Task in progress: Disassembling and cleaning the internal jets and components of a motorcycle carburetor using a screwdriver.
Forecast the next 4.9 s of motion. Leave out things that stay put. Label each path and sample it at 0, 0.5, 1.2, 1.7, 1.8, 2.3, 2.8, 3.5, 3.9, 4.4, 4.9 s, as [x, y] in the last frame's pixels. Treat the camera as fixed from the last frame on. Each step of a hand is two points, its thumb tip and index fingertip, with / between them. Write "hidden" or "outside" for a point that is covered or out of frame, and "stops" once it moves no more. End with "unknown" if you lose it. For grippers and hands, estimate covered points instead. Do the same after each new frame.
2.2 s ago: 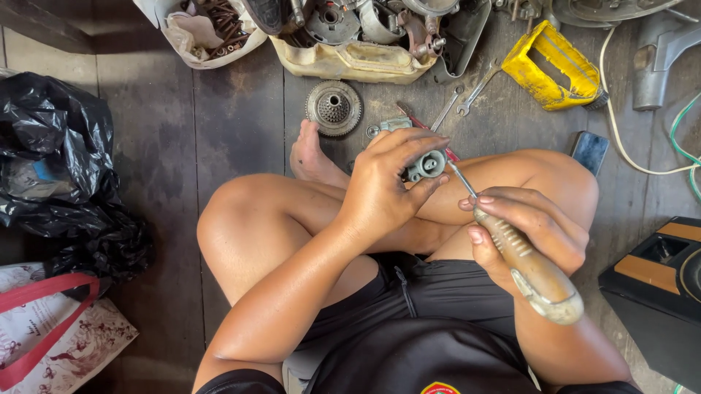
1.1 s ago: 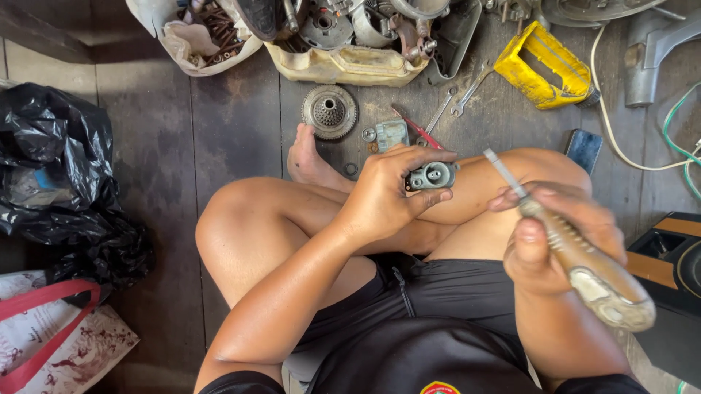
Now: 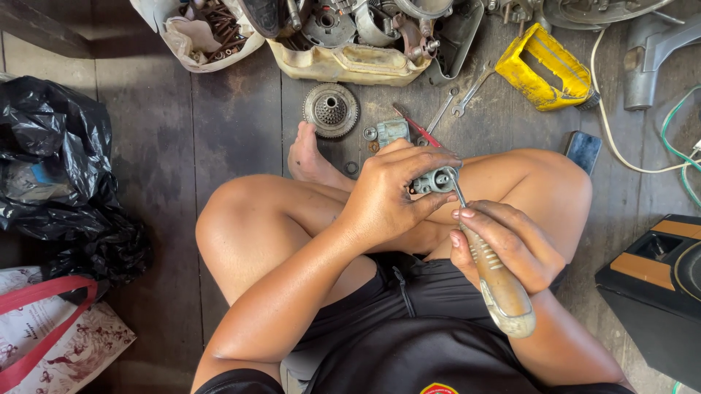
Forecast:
screwdriver with worn tan handle: [490, 262] [488, 260] [490, 258] [499, 260] [496, 257] [609, 265] [517, 256] [505, 239] [531, 219] [566, 263] [511, 274]
grey carburetor body with yellow float: [436, 181] [435, 184] [433, 183] [432, 184] [431, 184] [428, 178] [434, 187] [432, 189] [432, 180] [438, 188] [447, 195]
left hand: [457, 194]/[459, 165] [458, 196]/[459, 168] [456, 197]/[456, 166] [451, 204]/[457, 170] [451, 205]/[457, 171] [440, 204]/[445, 166] [445, 207]/[455, 176] [448, 194]/[443, 172] [441, 200]/[445, 169] [449, 217]/[456, 181] [464, 210]/[470, 182]
right hand: [456, 225]/[462, 215] [456, 224]/[458, 213] [455, 219]/[457, 210] [461, 223]/[460, 213] [461, 223]/[460, 212] [568, 248]/[586, 213] [466, 232]/[484, 210] [451, 210]/[457, 195] [487, 210]/[494, 188] [534, 256]/[537, 218] [460, 238]/[474, 218]

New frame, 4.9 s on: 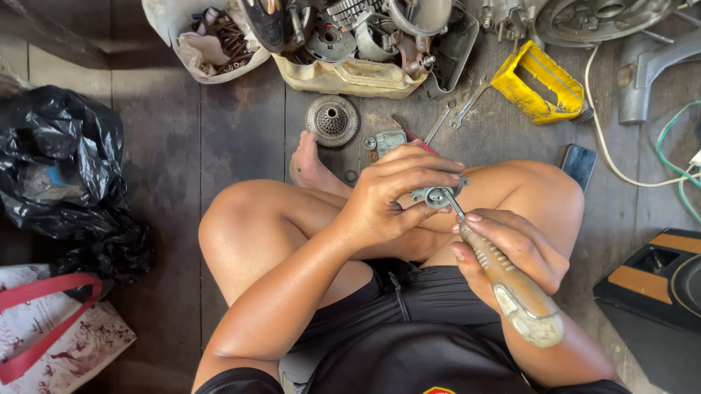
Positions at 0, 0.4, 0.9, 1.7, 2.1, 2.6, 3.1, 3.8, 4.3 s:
screwdriver with worn tan handle: [501, 270] [510, 281] [500, 281] [534, 246] [525, 272] [499, 282] [497, 288] [485, 303] [485, 304]
grey carburetor body with yellow float: [437, 195] [432, 189] [438, 193] [443, 188] [441, 192] [429, 195] [428, 203] [426, 209] [424, 212]
left hand: [454, 209]/[459, 182] [442, 214]/[449, 177] [439, 213]/[455, 184] [436, 195]/[454, 169] [446, 216]/[456, 178] [455, 211]/[443, 188] [458, 217]/[443, 201] [463, 224]/[437, 211] [458, 227]/[437, 217]
right hand: [451, 237]/[464, 217] [459, 246]/[480, 224] [447, 252]/[464, 229] [479, 233]/[486, 213] [473, 253]/[487, 228] [454, 259]/[463, 239] [455, 267]/[465, 249] [445, 282]/[454, 268] [444, 282]/[451, 269]

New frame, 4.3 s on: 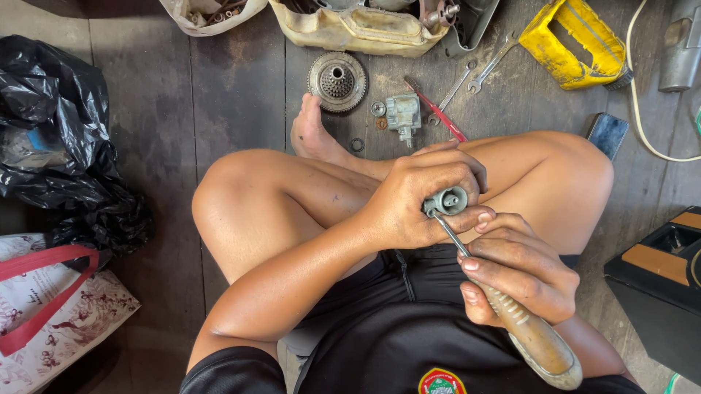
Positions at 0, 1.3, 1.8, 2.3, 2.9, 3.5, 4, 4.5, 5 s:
screwdriver with worn tan handle: [505, 305] [503, 304] [501, 302] [502, 302] [500, 305] [500, 309] [497, 313] [489, 311] [501, 306]
left hand: [483, 220]/[461, 209] [475, 217]/[456, 212] [471, 212]/[457, 206] [469, 215]/[457, 207] [470, 219]/[456, 210] [480, 211]/[465, 204] [480, 204]/[462, 201] [476, 198]/[462, 195] [479, 215]/[460, 209]

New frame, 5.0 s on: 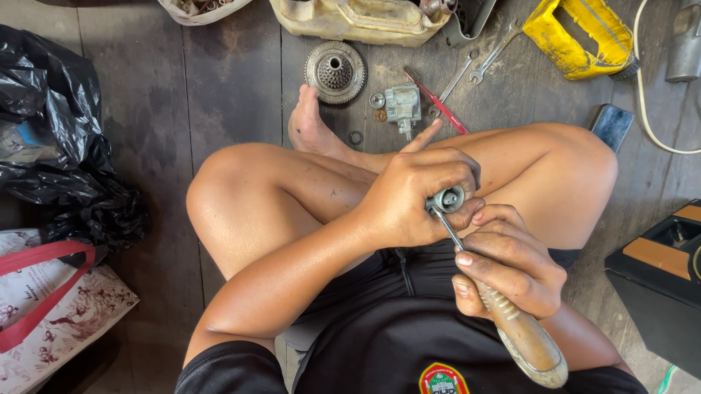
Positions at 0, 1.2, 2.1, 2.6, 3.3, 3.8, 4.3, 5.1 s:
screwdriver with worn tan handle: [498, 302] [497, 320] [490, 313] [467, 305] [477, 313] [479, 312] [491, 313] [559, 320]
grey carburetor body with yellow float: [447, 200] [449, 202] [447, 200] [439, 183] [438, 184] [444, 187] stops
left hand: [477, 209]/[458, 203] [479, 206]/[462, 202] [479, 199]/[462, 197] [472, 162]/[455, 164] [470, 161]/[456, 167] [469, 153]/[455, 164] [471, 146]/[456, 161] [479, 186]/[463, 177]
right hand: [452, 272]/[462, 261] [451, 295]/[462, 282] [447, 284]/[459, 274] [432, 263]/[450, 258] [441, 277]/[452, 269] [441, 271]/[451, 265] [450, 269]/[459, 259] [514, 289]/[549, 274]

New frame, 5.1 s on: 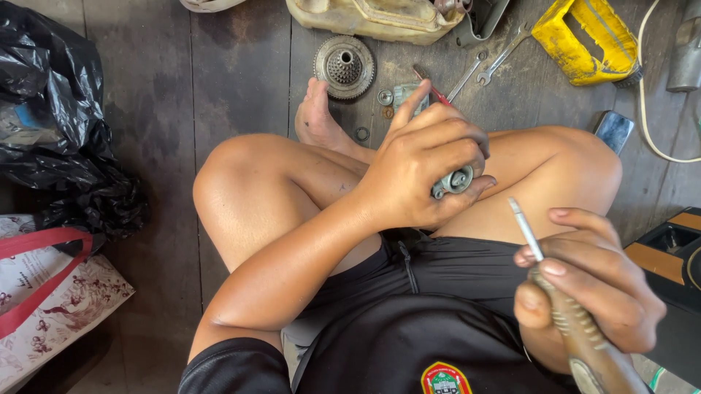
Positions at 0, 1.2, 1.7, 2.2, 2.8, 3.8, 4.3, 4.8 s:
screwdriver with worn tan handle: [570, 317] [509, 315] [515, 313] [540, 311] [549, 303] [523, 313] [565, 278] [617, 256]
grey carburetor body with yellow float: [453, 182] [450, 211] [449, 214] [450, 218] [451, 215] [463, 203] [460, 189] [447, 169]
left hand: [489, 182]/[473, 173] [459, 252]/[464, 230] [454, 251]/[458, 234] [441, 237]/[449, 223] [456, 243]/[459, 223] [452, 220]/[499, 172] [460, 210]/[507, 126] [588, 211]/[559, 225]
right hand: [524, 286]/[560, 271] [451, 276]/[463, 264] [454, 276]/[466, 261] [464, 278]/[475, 261] [484, 264]/[496, 248] [468, 272]/[481, 262] [517, 257]/[551, 229] [644, 218]/[593, 197]

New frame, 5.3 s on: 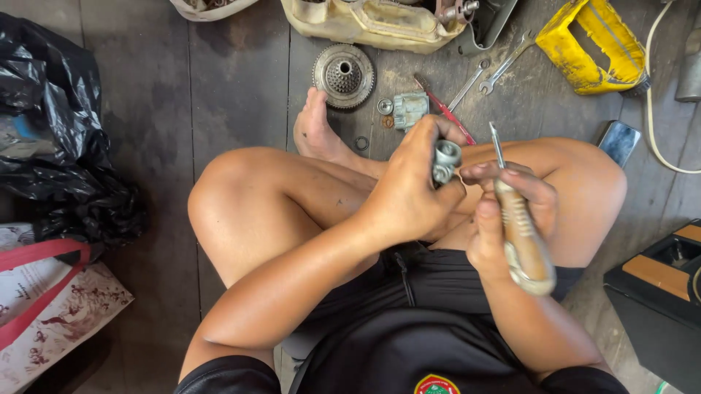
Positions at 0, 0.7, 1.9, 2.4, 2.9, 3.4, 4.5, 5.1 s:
screwdriver with worn tan handle: [517, 217] [526, 190] [513, 237] [511, 242] [519, 261] [545, 259] [608, 255] [595, 293]
grey carburetor body with yellow float: [445, 162] [474, 162] [448, 153] [453, 159] [466, 170] [471, 172] [462, 192] [460, 226]
left hand: [450, 184]/[458, 141] [485, 181]/[495, 137] [428, 136]/[459, 121] [459, 175]/[472, 152] [479, 185]/[494, 161] [481, 181]/[500, 160] [483, 218]/[488, 191] [497, 271]/[464, 221]
right hand: [485, 203]/[507, 176] [484, 170]/[516, 146] [478, 208]/[492, 197] [471, 217]/[488, 203] [482, 235]/[484, 225] [514, 238]/[503, 220] [584, 260]/[547, 223] [505, 267]/[512, 263]

